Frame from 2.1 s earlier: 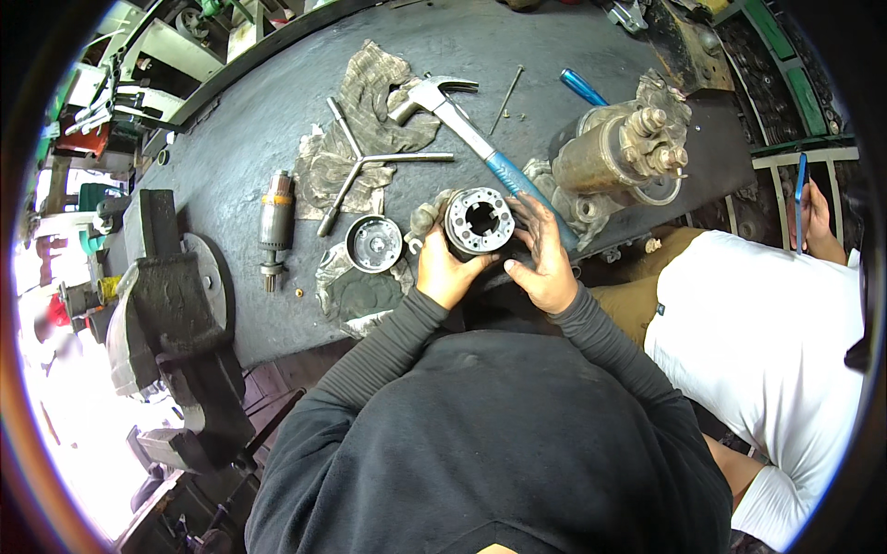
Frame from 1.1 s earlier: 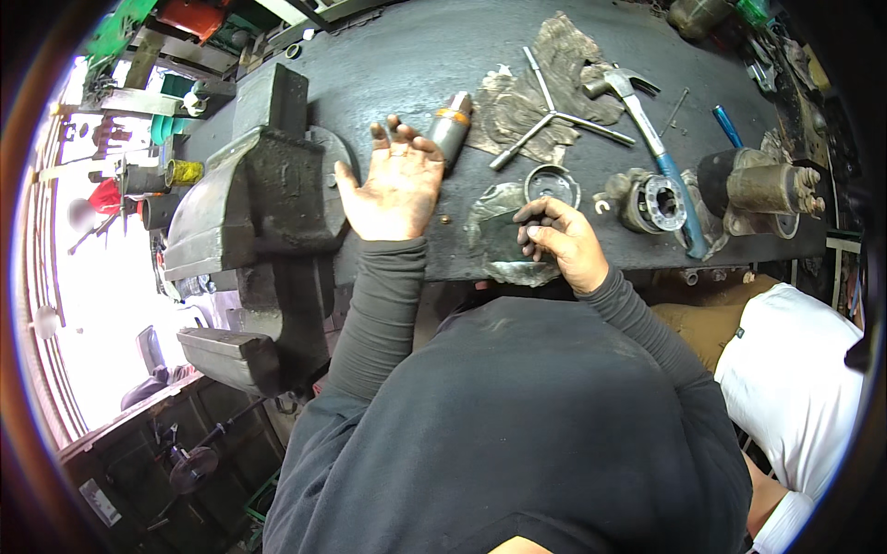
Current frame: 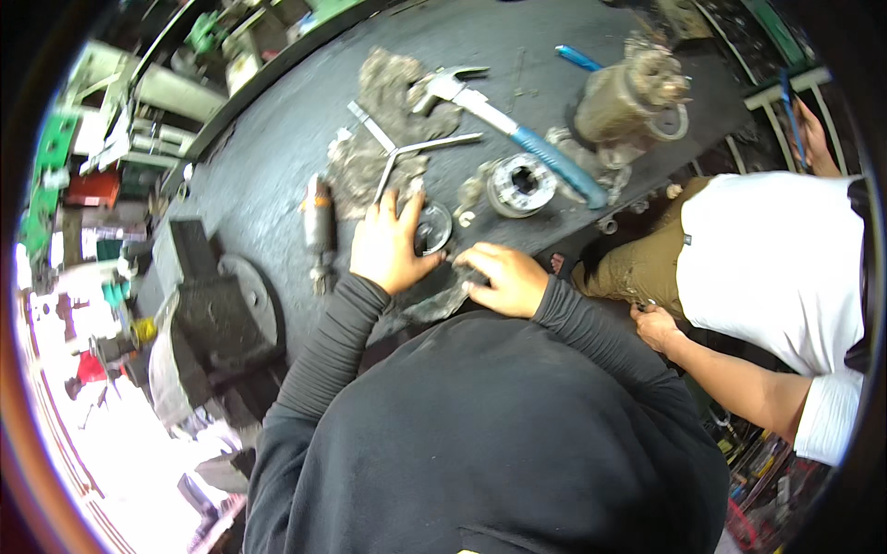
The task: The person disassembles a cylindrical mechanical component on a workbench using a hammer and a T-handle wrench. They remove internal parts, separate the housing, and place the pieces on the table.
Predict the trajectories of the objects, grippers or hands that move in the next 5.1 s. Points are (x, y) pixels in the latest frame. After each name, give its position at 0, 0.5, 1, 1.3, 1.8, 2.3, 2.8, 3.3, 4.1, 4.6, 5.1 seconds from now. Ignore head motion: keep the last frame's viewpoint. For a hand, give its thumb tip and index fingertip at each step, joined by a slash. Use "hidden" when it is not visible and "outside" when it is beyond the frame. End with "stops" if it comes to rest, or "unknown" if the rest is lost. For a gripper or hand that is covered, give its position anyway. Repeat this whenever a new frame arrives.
round metal end cap: (430, 229) (261, 191) (279, 208) stops
starter motor housing with solenoid: (635, 100) (635, 100) (635, 100) (625, 100) (614, 109) (643, 68) (513, 108) (433, 271) (420, 268) (404, 277) (388, 289)
left hand: (430, 253)/(413, 195) (272, 191)/(247, 175) (377, 149)/(334, 114) (617, 157)/(559, 59) (591, 146)/(566, 86) (554, 62)/(525, 39) (362, 139)/(413, 118) (347, 263)/(379, 243) (403, 327)/(348, 286) (393, 334)/(357, 302) (377, 354)/(338, 329)
right hand: (466, 288)/(459, 263) (612, 232)/(606, 210) (669, 185)/(670, 171) (664, 181)/(668, 168) (618, 172)/(663, 109) (680, 141)/(654, 14) (607, 60)/(547, 23) (508, 319)/(452, 190) (468, 260)/(471, 212) (464, 257)/(455, 215) (497, 225)/(560, 151)

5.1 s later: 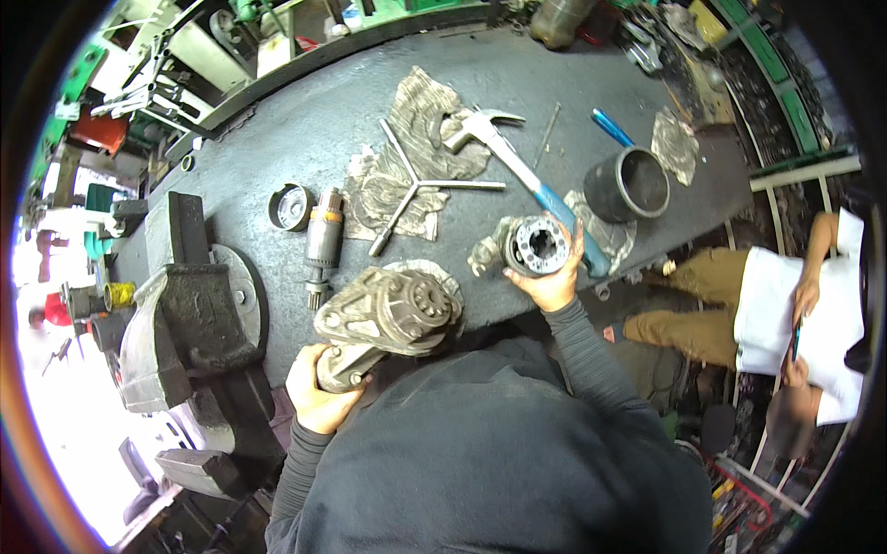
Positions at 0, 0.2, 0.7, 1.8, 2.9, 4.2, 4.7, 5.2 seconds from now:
cylindrical field coil with silver brush holder: (538, 247) (548, 230) (362, 99) (316, 147) stops
starter motor housing with solenoid: (388, 319) (411, 309) (441, 291) (440, 284) (441, 290) (445, 279) stops
Y-shaped socket wrench: (417, 183) (417, 183) (417, 183) (417, 183) (422, 176) (568, 290) (532, 275) (510, 255)
left hand: (363, 377)/(329, 346) (393, 366)/(359, 333) (419, 335)/(398, 300) (416, 324)/(392, 288) (417, 331)/(391, 295) (419, 320)/(394, 282) (423, 318)/(398, 280) (424, 319)/(403, 282)
right hand: (502, 274)/(580, 217) (516, 259)/(580, 196) (345, 143)/(372, 54) (467, 40)/(473, 31) (439, 182)/(416, 164) (542, 301)/(605, 168) (504, 266)/(503, 270) (474, 247)/(480, 263)

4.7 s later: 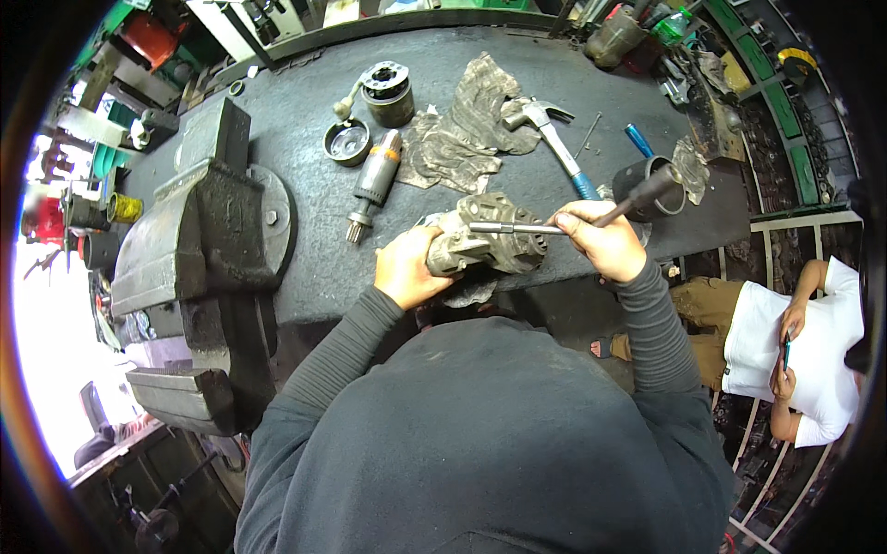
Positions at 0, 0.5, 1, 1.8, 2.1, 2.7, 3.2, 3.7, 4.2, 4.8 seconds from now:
starter motor housing with solenoid: (484, 238) (488, 239) (486, 241) (484, 243) (457, 245) stops
Y-shaped socket wrench: (582, 229) (564, 211) (592, 181) (489, 125) stops
right hand: (557, 221)/(550, 228) (531, 203)/(531, 219) (563, 168)/(556, 182) (488, 128)/(481, 104) (463, 240)/(454, 222) (462, 242)/(456, 219) (470, 243)/(455, 220) (465, 238)/(457, 218) (465, 232)/(459, 205) (466, 234)/(453, 205)

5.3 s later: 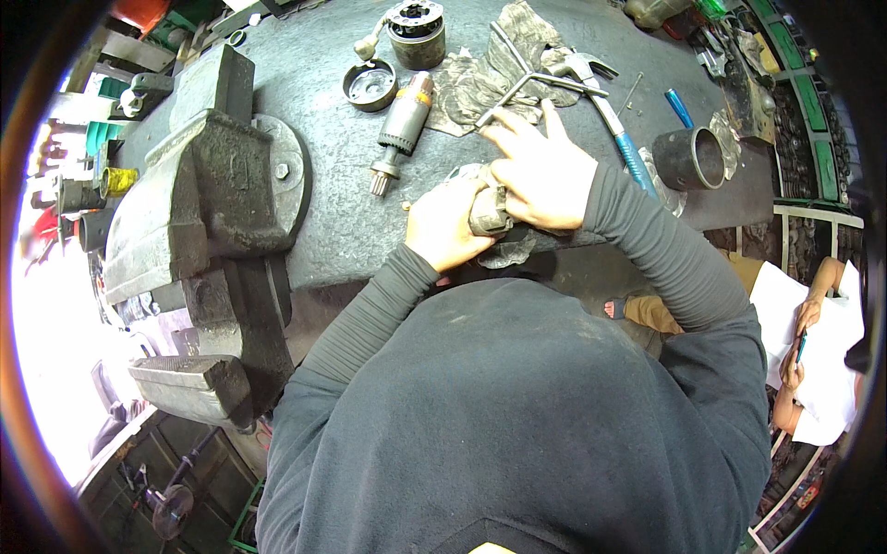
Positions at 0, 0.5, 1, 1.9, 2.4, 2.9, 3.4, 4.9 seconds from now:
starter motor housing with solenoid: (492, 205) (499, 200) (490, 204) (520, 200) (519, 202) (512, 195) (513, 192) (527, 198)
Y-shaped socket wrench: (529, 73) (529, 73) (529, 73) (529, 73) (529, 73) (529, 73) (529, 73) (705, 181)
left hand: (497, 234)/(484, 180) (496, 232)/(485, 183) (496, 230)/(484, 180) (486, 238)/(473, 194) (480, 242)/(468, 196) (490, 235)/(483, 183) stops
right hand: (509, 194)/(500, 164) (511, 212)/(506, 168) (500, 213)/(498, 169) (592, 133)/(592, 121) (621, 103)/(625, 98) (507, 240)/(520, 217) (509, 230)/(512, 216) (686, 159)/(685, 115)

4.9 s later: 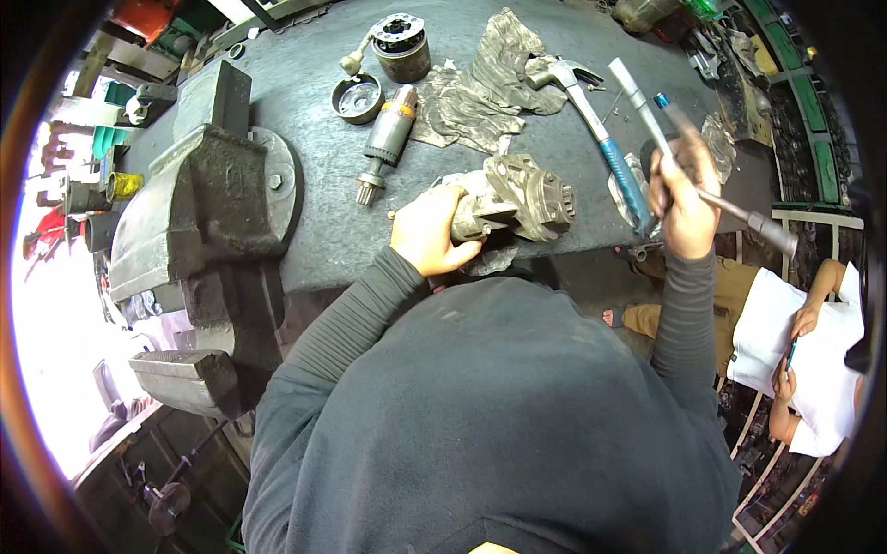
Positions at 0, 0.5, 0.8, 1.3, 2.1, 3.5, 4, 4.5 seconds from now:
Y-shaped socket wrench: (682, 180) (609, 216) (600, 204) (593, 207) (588, 180) (599, 189) (579, 158) (575, 143)
left hand: (477, 241)/(466, 188) (477, 237)/(467, 184) (477, 239)/(468, 186) (480, 247)/(469, 195) (483, 239)/(473, 187) (480, 257)/(470, 207) (489, 241)/(480, 186) (480, 248)/(475, 210)
right hand: (663, 159)/(665, 114) (582, 220)/(558, 214) (568, 205)/(553, 205) (565, 209)/(547, 211) (562, 77)/(572, 86) (575, 178)/(603, 133) (620, 106)/(584, 118) (615, 104)/(590, 123)

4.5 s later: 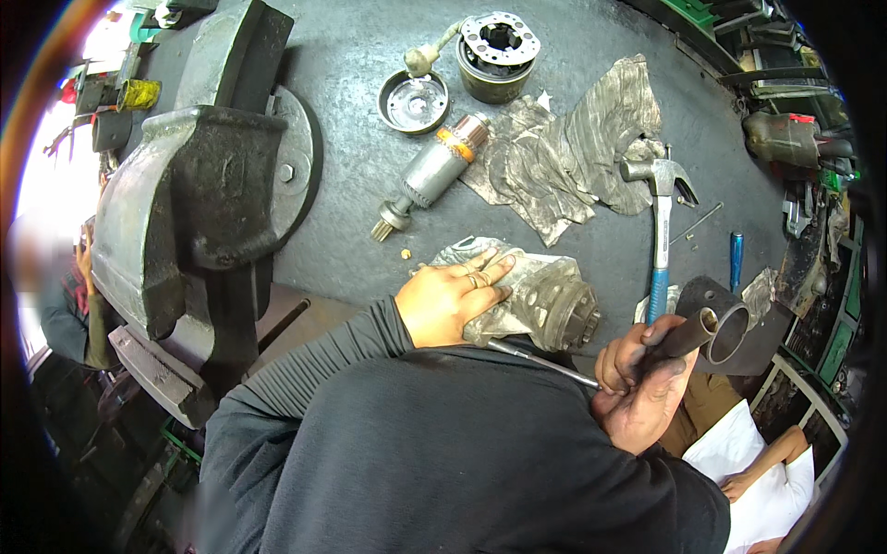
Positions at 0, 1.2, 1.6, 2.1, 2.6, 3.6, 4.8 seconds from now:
starter motor housing with solenoid: (532, 305) (529, 287) (530, 285) (535, 278) (532, 274) (540, 280) (537, 287)
Y-shaped socket wrench: (617, 388) (607, 360) (603, 365) (594, 374) (595, 365) (606, 375) (617, 379)
left hand: (482, 331)/(494, 292) (472, 317)/(502, 275) (476, 304)/(501, 261) (479, 294)/(513, 246) (480, 289)/(516, 238) (482, 291)/(517, 237) (486, 302)/(516, 259)
right hand: (686, 368)/(653, 328) (557, 468)/(576, 422) (555, 388)/(576, 373) (574, 399)/(574, 385) (577, 375)/(550, 334) (592, 356)/(570, 339) (598, 356)/(591, 348)

